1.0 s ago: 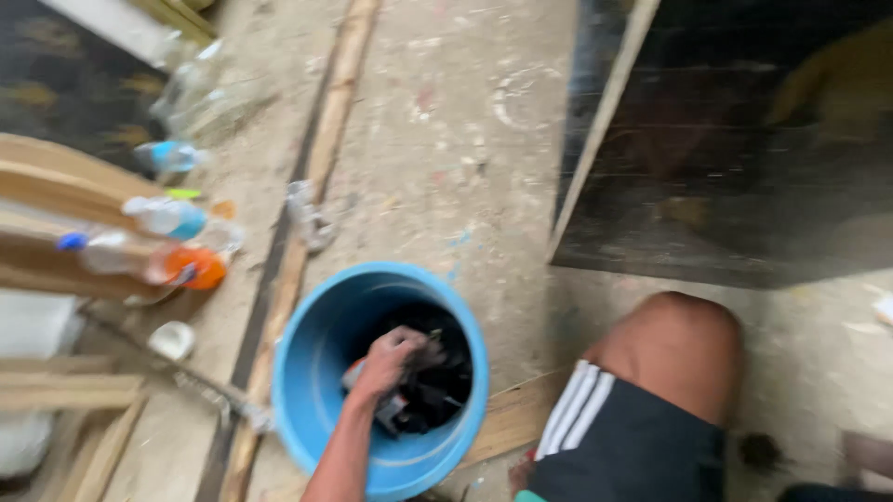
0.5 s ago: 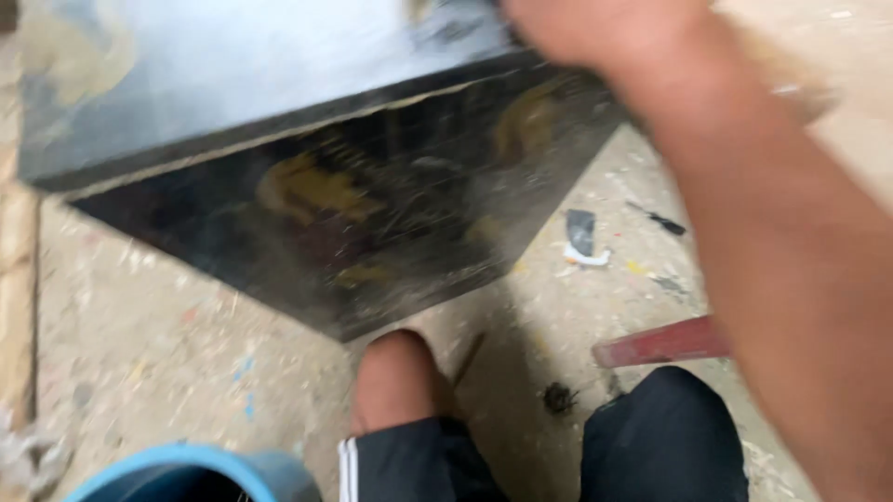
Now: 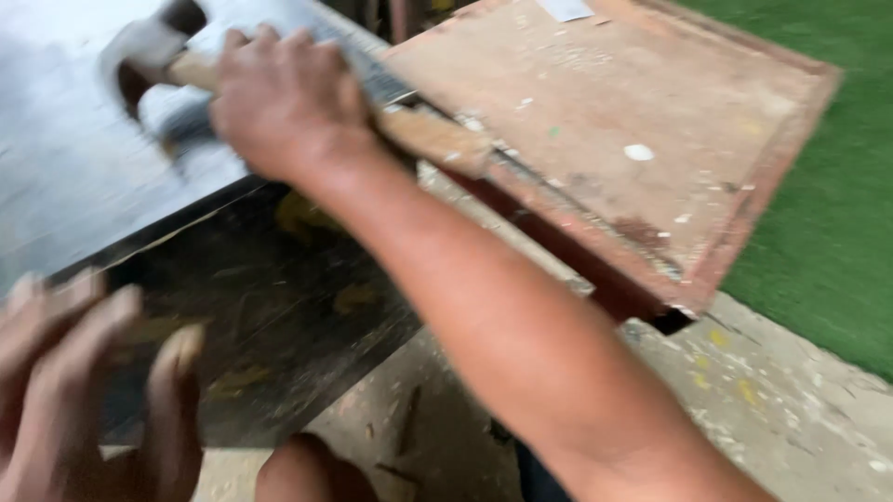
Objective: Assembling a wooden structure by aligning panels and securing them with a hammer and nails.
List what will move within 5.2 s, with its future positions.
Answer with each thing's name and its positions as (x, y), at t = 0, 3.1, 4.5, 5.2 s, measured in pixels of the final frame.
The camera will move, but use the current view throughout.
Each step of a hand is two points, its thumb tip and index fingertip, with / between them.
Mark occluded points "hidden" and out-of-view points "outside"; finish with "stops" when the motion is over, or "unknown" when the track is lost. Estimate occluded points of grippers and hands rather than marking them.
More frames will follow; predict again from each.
claw hammer with wooden handle: (300, 100) hidden (783, 187) (441, 135)
left hand: (178, 331)/(128, 303) (498, 407)/(498, 394) (351, 108)/(344, 107) (343, 128)/(338, 121)

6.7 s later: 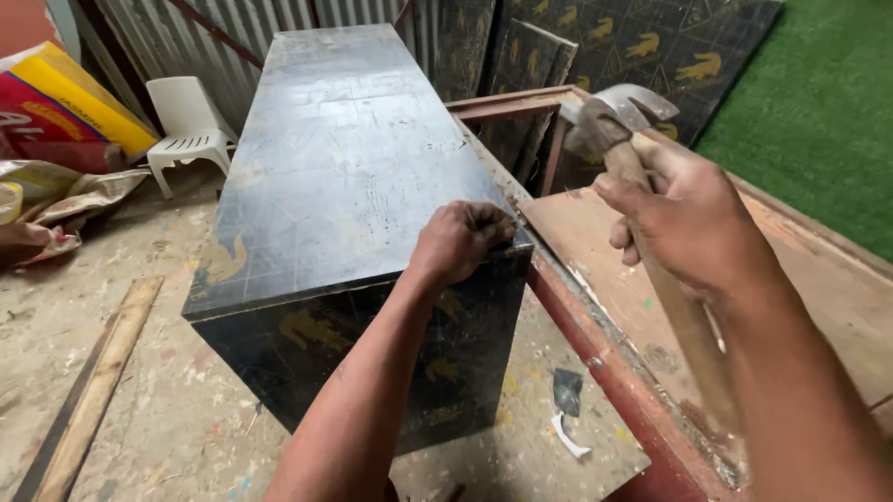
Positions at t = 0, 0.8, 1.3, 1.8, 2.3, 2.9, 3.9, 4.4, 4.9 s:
claw hammer with wooden handle: (653, 237) (617, 227) (628, 226) (639, 239) (605, 219) (605, 216) (674, 306) stops
green-handled screwdriver: hidden hidden hidden hidden hidden hidden outside (594, 449) (562, 235)
left hand: (506, 232)/(508, 242) (497, 231)/(511, 240) (503, 229)/(501, 244) (510, 228)/(500, 240) (515, 235)/(501, 240) (505, 241)/(508, 240) (507, 262)/(500, 237) (510, 261)/(510, 214) (486, 243)/(489, 199)
right hand: (599, 196)/(611, 159) (558, 206)/(561, 182) (571, 195)/(571, 171) (572, 206)/(578, 164) (559, 215)/(565, 191) (581, 222)/(581, 191) outside (577, 429)/(591, 386) (537, 246)/(545, 241)

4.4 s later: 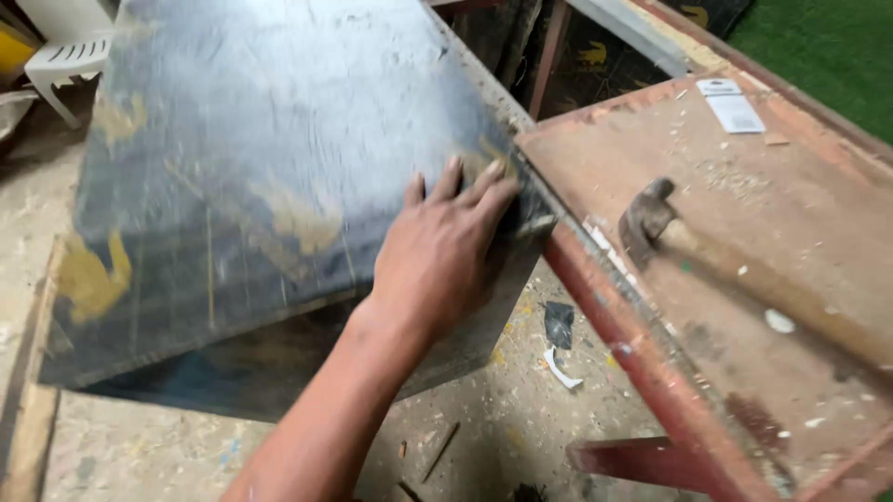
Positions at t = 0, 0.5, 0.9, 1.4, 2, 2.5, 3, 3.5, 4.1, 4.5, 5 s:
green-handled screwdriver: (603, 440) (589, 249) (593, 227) (575, 219) (575, 188) (574, 197) (583, 202) (613, 31) (671, 45) (658, 30) (620, 14)
small dark screw: hidden hidden hidden hidden hidden hidden hidden hidden (537, 223) (528, 211) (528, 196)
left hand: (515, 252)/(513, 180) (483, 235)/(483, 164) (449, 263)/(478, 154) (528, 192)/(496, 154) (542, 178)/(534, 176) (521, 189)/(524, 173) (442, 162)/(433, 278) (440, 201)/(471, 249) (440, 202)/(453, 261) (433, 197)/(449, 256) (431, 201)/(446, 255)
right hand: (608, 478)/(620, 409) (555, 233)/(558, 212) (541, 235)/(534, 226) (550, 235)/(541, 230) (564, 187)/(540, 209) (551, 215)/(546, 212) (563, 226)/(550, 224) (692, 55)/(598, 60) outside/(670, 26) outside/(661, 15) outside

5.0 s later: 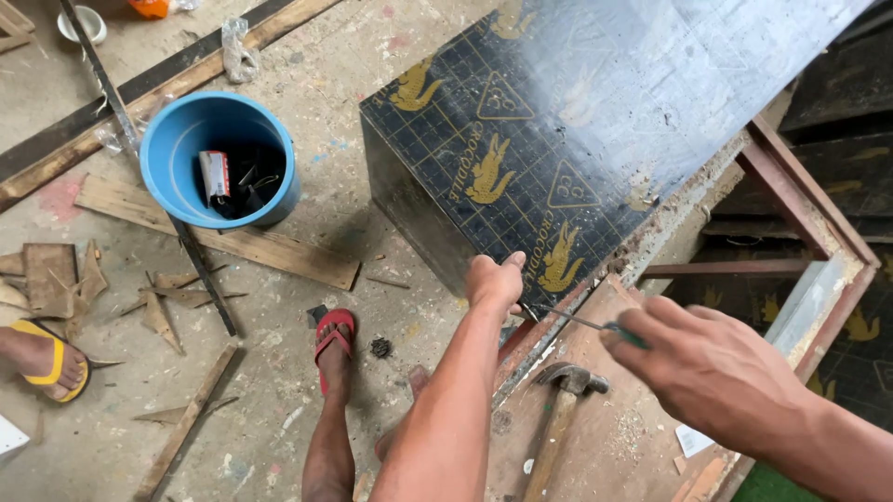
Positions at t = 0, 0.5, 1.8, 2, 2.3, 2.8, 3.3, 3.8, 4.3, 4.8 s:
green-handled screwdriver: (603, 328) (607, 335) (589, 317) (591, 324) (588, 324) (593, 320) (592, 335) (590, 328) (581, 343) (586, 338)
left hand: (521, 253)/(499, 266) (523, 254)/(463, 257) (522, 254)/(456, 250) stops
right hand: (633, 366)/(613, 343) (656, 381)/(620, 353) (627, 350)/(610, 327) (625, 358)/(596, 326) (629, 356)/(611, 320) (626, 355)/(629, 331) (613, 369)/(607, 330) (637, 361)/(609, 337) (630, 385)/(591, 346) (627, 388)/(588, 336)

